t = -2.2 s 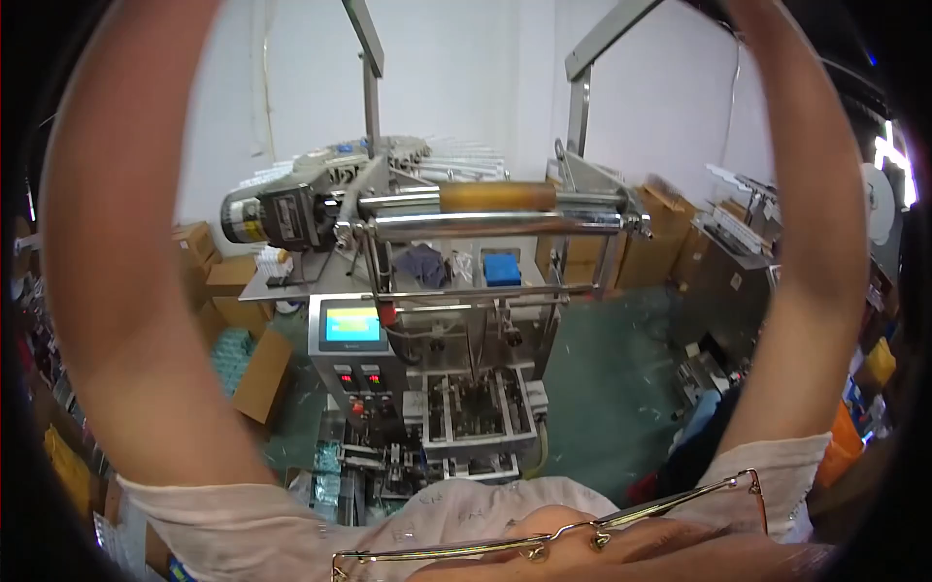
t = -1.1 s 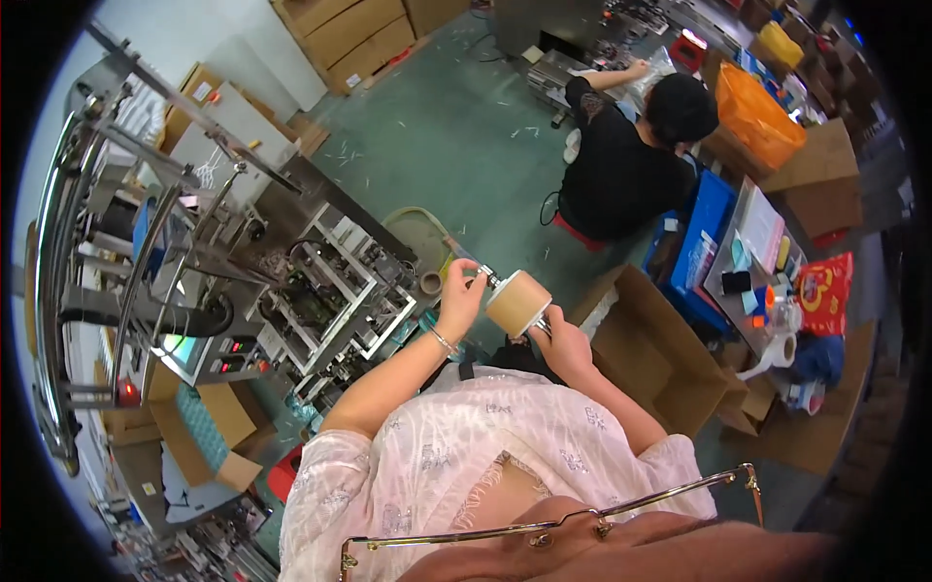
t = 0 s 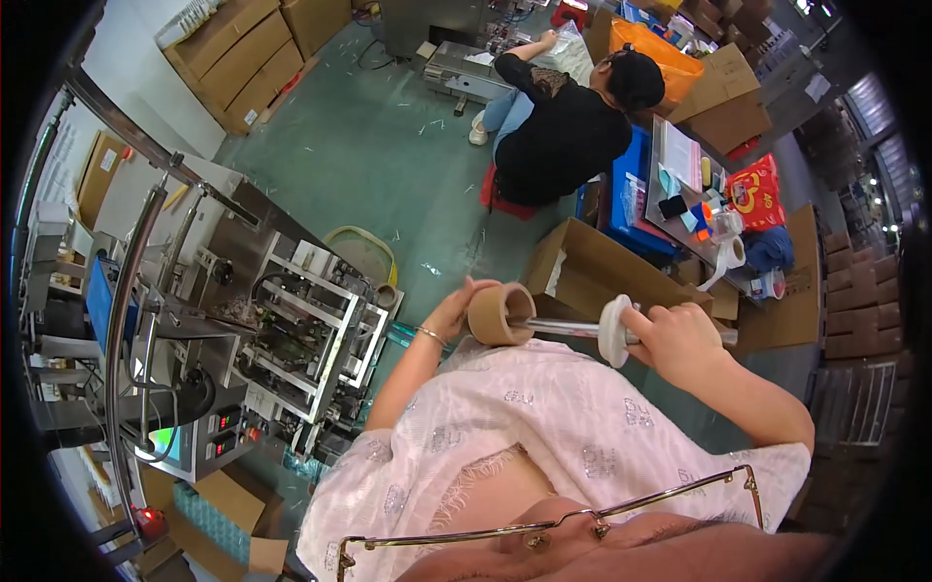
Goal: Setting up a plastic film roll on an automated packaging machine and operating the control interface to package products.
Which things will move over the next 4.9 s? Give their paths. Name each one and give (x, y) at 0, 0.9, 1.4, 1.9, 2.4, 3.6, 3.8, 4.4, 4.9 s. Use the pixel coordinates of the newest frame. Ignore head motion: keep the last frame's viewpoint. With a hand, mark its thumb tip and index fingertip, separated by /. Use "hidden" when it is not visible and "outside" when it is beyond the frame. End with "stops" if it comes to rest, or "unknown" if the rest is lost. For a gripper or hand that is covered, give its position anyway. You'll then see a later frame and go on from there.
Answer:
teal printed plastic film roll: (403, 336) (403, 336) (403, 336) (403, 336) (403, 336) (442, 308) (444, 307) (447, 311) (448, 303)
metal spindle shaft with fixed white cone: (597, 330) (529, 295) (428, 293) (485, 301) (457, 327) (442, 345) (445, 347) (429, 361) (433, 336)
empty brown cardboard core: (499, 314) (472, 307) (386, 302) (388, 294) stops
removable white plastic cone: hidden (448, 340) (453, 382) (420, 396) hidden (432, 353) (431, 352) (440, 332) (446, 329)
metal locking collar with black lever: hidden (445, 356) (449, 393) hidden hidden hidden hidden hidden (444, 340)
left hand: (478, 280)/(494, 281) (432, 330)/(445, 334) (437, 376)/(451, 377) (416, 391)/(416, 395) (424, 416)/(426, 413) (436, 353)/(427, 352) (437, 353)/(426, 353) (450, 344)/(436, 333) (450, 339)/(446, 333)
right hand: (639, 344)/(640, 317) (552, 297)/(549, 283) (438, 294)/(439, 286) (492, 298)/(491, 291) (467, 322)/(462, 318) (488, 311)/(488, 310) (489, 312)/(488, 312) (473, 327)/(472, 331) (475, 317)/(475, 315)

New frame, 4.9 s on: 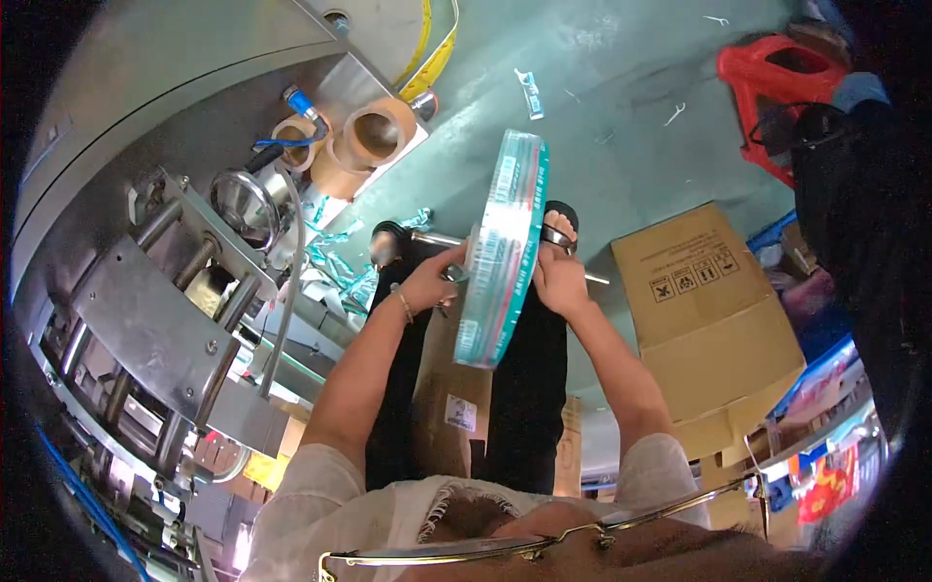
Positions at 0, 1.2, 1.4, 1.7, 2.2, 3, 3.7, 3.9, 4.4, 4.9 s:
teal printed plastic film roll: (502, 249) (504, 261) (508, 260) (506, 263) (506, 260) (496, 270) (485, 283) (489, 291) (476, 278) (454, 272)
metal spindle shaft with fixed white cone: (441, 240) (452, 256) (459, 257) (458, 259) (458, 258) (534, 272) (516, 287) (526, 300) (508, 283) (499, 271)
metal locking collar with black lever: (453, 274) (378, 242) (423, 235) (420, 260) (432, 271) hidden hidden hidden hidden hidden
left hand: (463, 287)/(468, 253) (382, 240)/(374, 238) (430, 230)/(428, 224) (409, 241)/(417, 242) (425, 241)/(437, 247) (462, 280)/(448, 266) (475, 270)/(477, 273) (481, 278)/(476, 268) (473, 266)/(464, 266) (452, 241)/(445, 242)
right hand: (537, 264)/(541, 252) (536, 269)/(534, 234) (542, 272)/(538, 239) (542, 272)/(538, 239) (542, 269)/(539, 235) (538, 273)/(536, 239) (527, 295)/(528, 255) (529, 283)/(533, 253) (518, 262)/(526, 257) (509, 258)/(512, 256)

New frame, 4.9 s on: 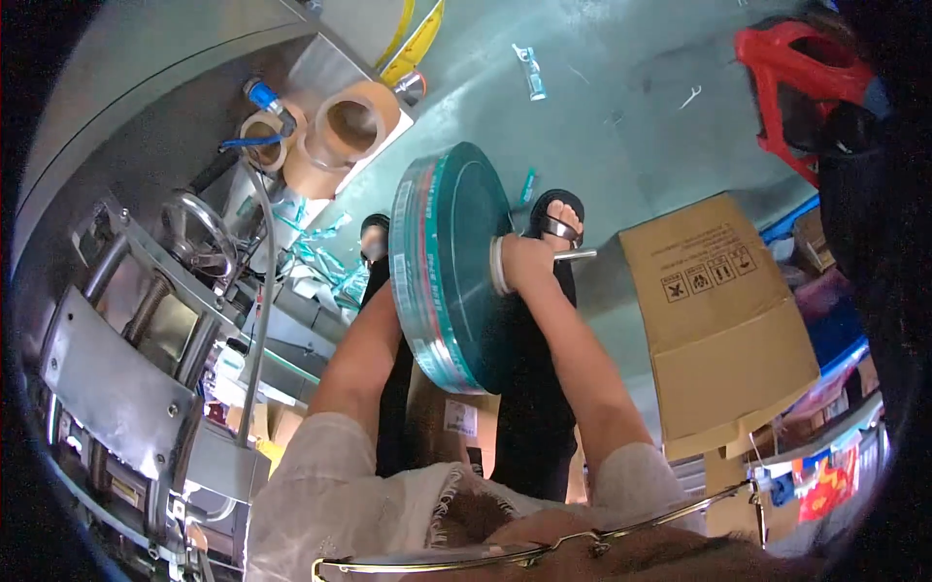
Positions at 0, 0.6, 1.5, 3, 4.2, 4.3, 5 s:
teal printed plastic film roll: (451, 268) (544, 244) (483, 192) (514, 231) (500, 232) (510, 241) (502, 257)
metal spindle shaft with fixed white cone: (499, 265) (414, 223) (529, 198) (587, 257) (444, 224) (438, 218) (471, 168)
removable white plastic cone: hidden (494, 239) hidden hidden (467, 231) (477, 232) (499, 225)
metal locking collar with black lever: hidden hidden hidden hidden (440, 221) (457, 221) (493, 201)
left hand: (449, 233)/(441, 233) (492, 224)/(492, 218) (465, 185)/(462, 189) (477, 214)/(473, 209) (421, 202)/(430, 214) (440, 200)/(447, 212) (491, 174)/(483, 189)
right hand: (510, 252)/(514, 249) (552, 242)/(557, 230) (544, 210)/(548, 182) (535, 231)/(538, 232) (521, 227)/(527, 220) (529, 240)/(534, 232) (585, 256)/(582, 247)

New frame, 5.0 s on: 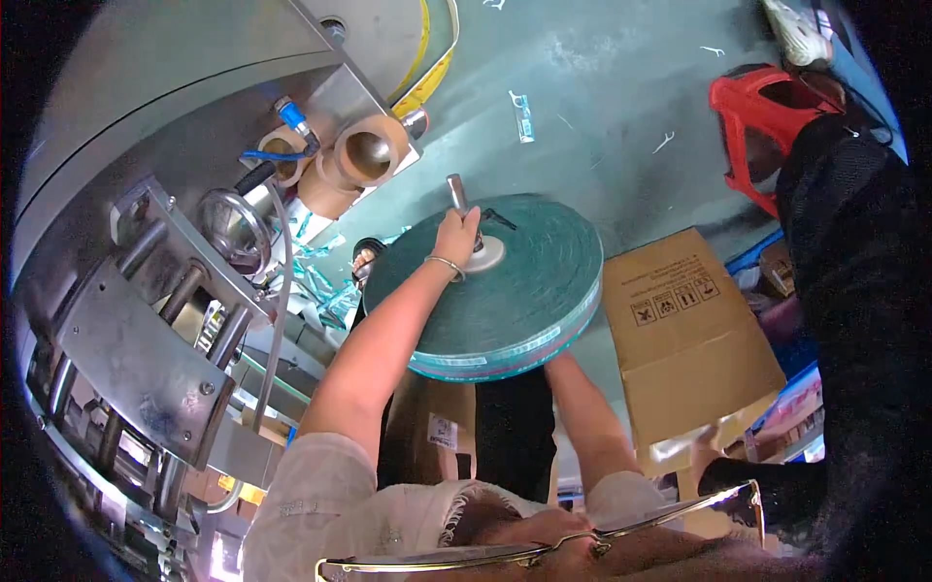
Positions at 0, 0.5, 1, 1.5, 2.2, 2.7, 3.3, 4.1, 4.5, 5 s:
teal printed plastic film roll: (485, 284) (484, 290) (487, 281) (484, 287) (489, 288) (476, 279) (514, 268) (436, 548) outside hidden
metal spindle shaft with fixed white cone: (460, 201) (457, 187) (450, 186) (445, 193) (446, 189) (427, 192) (437, 222) (508, 529) outside hidden
removable white plastic cone: (484, 255) (483, 248) (480, 246) (477, 247) (478, 247) (464, 245) (481, 252) (478, 510) outside hidden
metal locking collar with black lever: (479, 233) (480, 227) (474, 226) (469, 231) (471, 231) (455, 233) (465, 239) (444, 502) outside hidden
left hand: (479, 208)/(470, 221) (475, 197)/(464, 212) (472, 194)/(468, 212) (471, 206)/(470, 218) (473, 207)/(469, 219) (457, 204)/(451, 216) (463, 221)/(458, 228) (353, 531)/(360, 484) unknown
right hand: (561, 284)/(558, 276) (510, 206)/(509, 190) (497, 216)/(494, 191) (510, 217)/(494, 205) (497, 218)/(494, 215) (512, 179)/(515, 163) (536, 270)/(524, 255) (529, 563)/(521, 560) outside unknown

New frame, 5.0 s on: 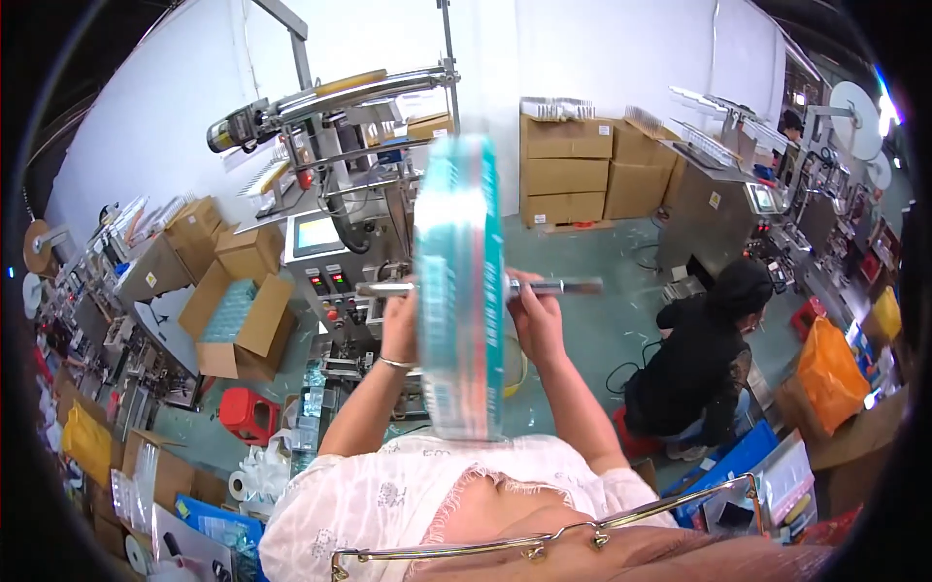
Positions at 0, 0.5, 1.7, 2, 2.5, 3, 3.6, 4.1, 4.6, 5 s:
teal printed plastic film roll: (460, 288) (227, 59) outside outside outside outside outside (261, 14) (314, 6) outside
metal spindle shaft with fixed white cone: (513, 288) outside outside outside outside hidden hidden hidden hidden hidden
left hand: (400, 295)/(415, 296) (220, 102)/(239, 99) outside outside outside outside outside (209, 3)/outside (296, 3)/outside outside
right hand: (520, 286)/(508, 274) outside outside outside outside outside outside (254, 171)/(247, 155) (376, 223)/(361, 206) (321, 57)/(315, 54)

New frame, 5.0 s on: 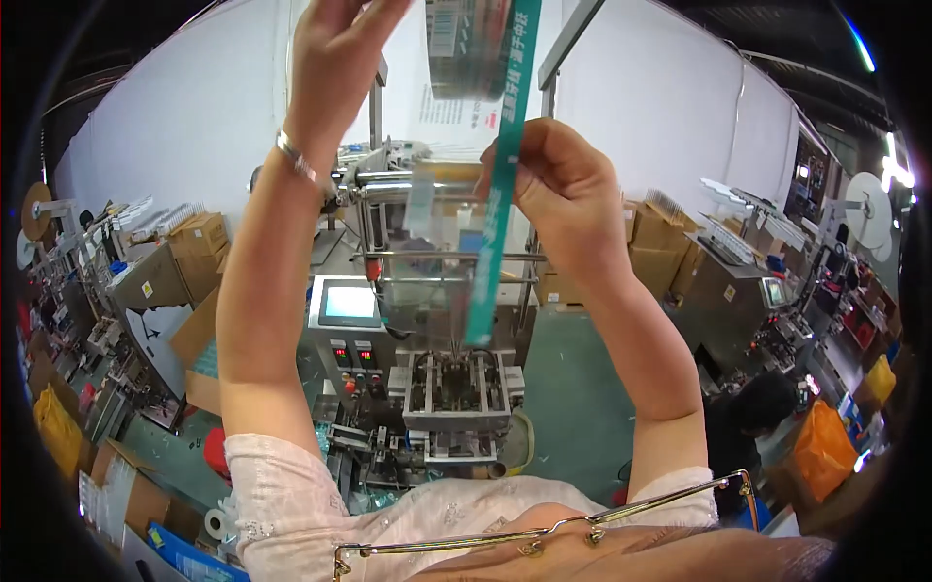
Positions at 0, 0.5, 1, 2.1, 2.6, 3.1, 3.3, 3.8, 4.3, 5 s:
teal printed plastic film roll: (470, 44) (473, 47) (478, 48) (493, 48) (490, 52) (490, 53) (489, 53) (491, 55) (492, 58) (530, 38)
left hand: outside (461, 153)/(422, 118) (456, 289)/(442, 269) (438, 280)/(437, 261) (437, 278)/(435, 260) (439, 277)/(436, 258) (439, 280)/(436, 259) (437, 278)/(434, 252) (440, 284)/(434, 256) (438, 273)/(436, 244)
right hand: (503, 170)/(494, 160) (545, 97)/(510, 99) (497, 155)/(504, 149) (494, 147)/(503, 147) (498, 169)/(506, 167) (497, 154)/(507, 153) (496, 153)/(505, 152) (493, 162)/(496, 149) (474, 245)/(478, 234) (478, 341)/(481, 331)

